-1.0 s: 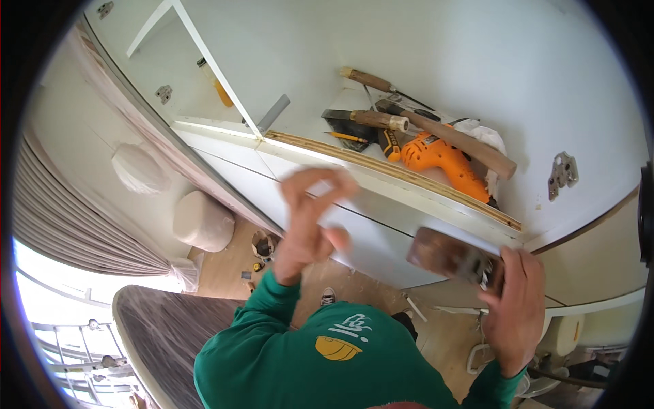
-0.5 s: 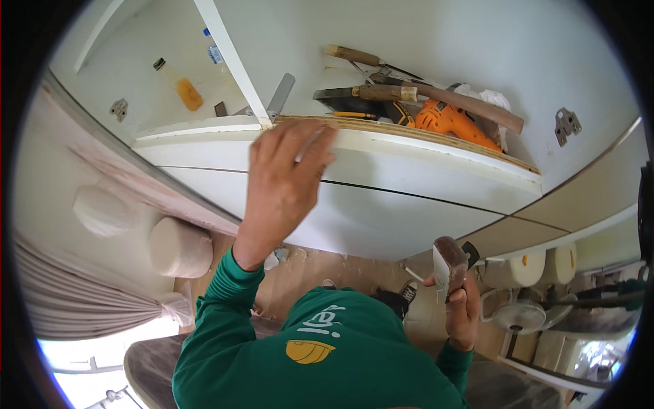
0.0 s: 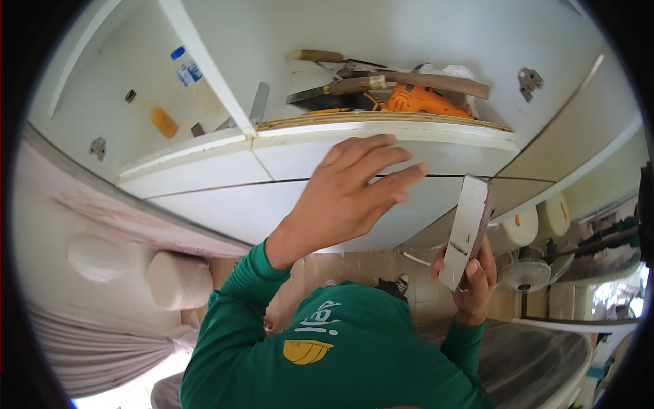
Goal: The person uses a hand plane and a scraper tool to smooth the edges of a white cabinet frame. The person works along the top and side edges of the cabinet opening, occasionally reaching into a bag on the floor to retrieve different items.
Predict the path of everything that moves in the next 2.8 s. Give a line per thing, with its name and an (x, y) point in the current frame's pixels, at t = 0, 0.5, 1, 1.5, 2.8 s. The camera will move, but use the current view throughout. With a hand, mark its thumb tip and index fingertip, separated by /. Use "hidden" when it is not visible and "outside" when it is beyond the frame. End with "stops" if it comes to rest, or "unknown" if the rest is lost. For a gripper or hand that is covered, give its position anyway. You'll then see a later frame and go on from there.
wooden hand plane: (466, 233) (462, 228) (482, 229) (431, 254) (329, 123)
left hand: (391, 187)/(408, 150) (345, 114)/(347, 103) (338, 98)/(333, 73) (440, 271)/(424, 231) (307, 147)/(308, 109)
right hand: (479, 262)/(457, 226) (484, 246)/(456, 208) (494, 248)/(472, 215) (440, 261)/(439, 247) (349, 145)/(352, 108)

